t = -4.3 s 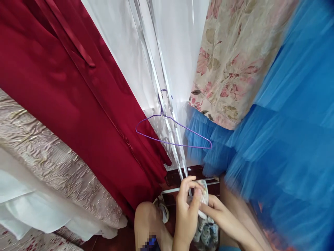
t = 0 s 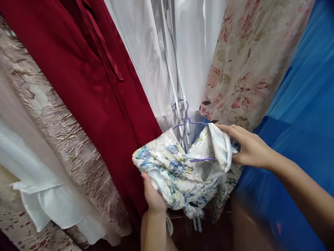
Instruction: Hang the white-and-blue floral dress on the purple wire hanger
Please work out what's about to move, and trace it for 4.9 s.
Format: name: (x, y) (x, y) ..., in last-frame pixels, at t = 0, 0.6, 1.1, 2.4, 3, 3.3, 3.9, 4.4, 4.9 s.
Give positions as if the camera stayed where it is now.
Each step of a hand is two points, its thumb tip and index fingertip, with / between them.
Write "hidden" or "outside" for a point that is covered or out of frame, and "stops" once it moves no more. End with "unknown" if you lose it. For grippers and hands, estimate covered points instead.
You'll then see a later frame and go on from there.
white-and-blue floral dress: (188, 176) (190, 183) (190, 178) (201, 174) (197, 179) (198, 173) (194, 176) (203, 186) (203, 166)
left hand: (146, 169)/(152, 157) (167, 174)/(161, 168) (164, 173)/(158, 168) (199, 213)/(195, 208) (202, 219)/(208, 221) (209, 219)/(216, 221) (210, 227)/(216, 227) (195, 149)/(195, 137) (169, 127)/(170, 130)

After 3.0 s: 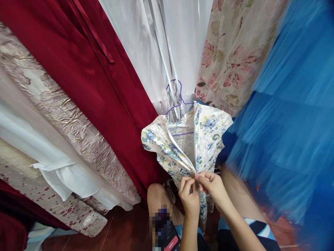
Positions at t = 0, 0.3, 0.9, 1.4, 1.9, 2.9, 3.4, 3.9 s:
white-and-blue floral dress: (190, 152) (192, 147) (187, 149) (192, 151) (194, 138) (205, 140) (215, 152) (208, 183)
left hand: (195, 181)/(199, 182) (201, 181)/(206, 181) (201, 187)/(205, 186) (185, 123)/(185, 113) (162, 106)/(163, 109) (173, 138)/(176, 141) (204, 143)/(205, 149) (201, 161)/(205, 163)
right hand: (195, 174)/(201, 186) (199, 161)/(205, 174) (192, 108)/(191, 115) (194, 115)/(195, 122) (190, 131)/(196, 136) (210, 151)/(213, 159) (210, 172)/(213, 162) (216, 183)/(207, 175)

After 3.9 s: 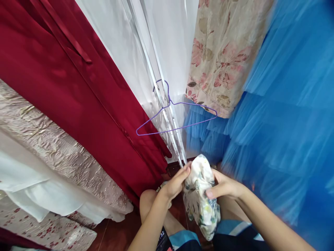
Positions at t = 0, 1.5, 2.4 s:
white-and-blue floral dress: (201, 195) (171, 168) (184, 170)
left hand: (193, 170)/(198, 170) (123, 146)/(125, 149) (151, 128)/(155, 120)
right hand: (209, 197)/(199, 186) (181, 147)/(180, 134) (201, 136)/(201, 119)

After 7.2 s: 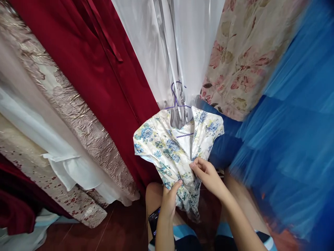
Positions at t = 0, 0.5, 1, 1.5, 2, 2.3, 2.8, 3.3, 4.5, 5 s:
white-and-blue floral dress: (180, 157) (187, 153) (189, 150) (193, 151) (195, 146) (192, 147) (185, 143) (188, 137) (199, 177) (209, 193)
left hand: (181, 179)/(175, 168) (193, 175)/(198, 169) (198, 171)/(203, 169) (189, 129)/(190, 130) (183, 112)/(183, 111) (187, 122)/(188, 120) (180, 121)/(184, 117) (137, 115)/(131, 114) (200, 149)/(203, 150) (195, 181)/(206, 177)
right hand: (191, 165)/(196, 172) (196, 172)/(203, 182) (196, 176)/(200, 174) (201, 176)/(210, 182) (199, 182)/(208, 188) (196, 142)/(194, 152) (183, 124)/(184, 133) (189, 141)/(191, 150) (200, 169)/(201, 175) (229, 163)/(210, 159)

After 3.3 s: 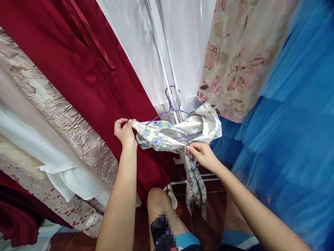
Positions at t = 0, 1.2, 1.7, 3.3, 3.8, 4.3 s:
white-and-blue floral dress: (185, 143) (198, 185) (208, 205) (191, 166) (193, 155) (181, 147)
left hand: (132, 122)/(126, 122) (197, 157)/(200, 157) (193, 192)/(206, 185) (161, 168)/(167, 167) (151, 156)/(156, 156) (137, 122)/(142, 123)
right hand: (186, 147)/(189, 156) (199, 176)/(201, 182) (227, 172)/(208, 167) (190, 113)/(193, 114) (195, 119)/(192, 116) (197, 123)/(192, 120)

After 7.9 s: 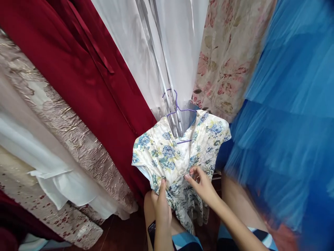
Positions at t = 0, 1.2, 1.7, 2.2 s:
white-and-blue floral dress: (182, 164) (195, 152) (184, 156) (189, 158)
right hand: (187, 175)/(189, 175) (197, 180)/(199, 186) (185, 129)/(188, 133) (183, 125)/(187, 128)

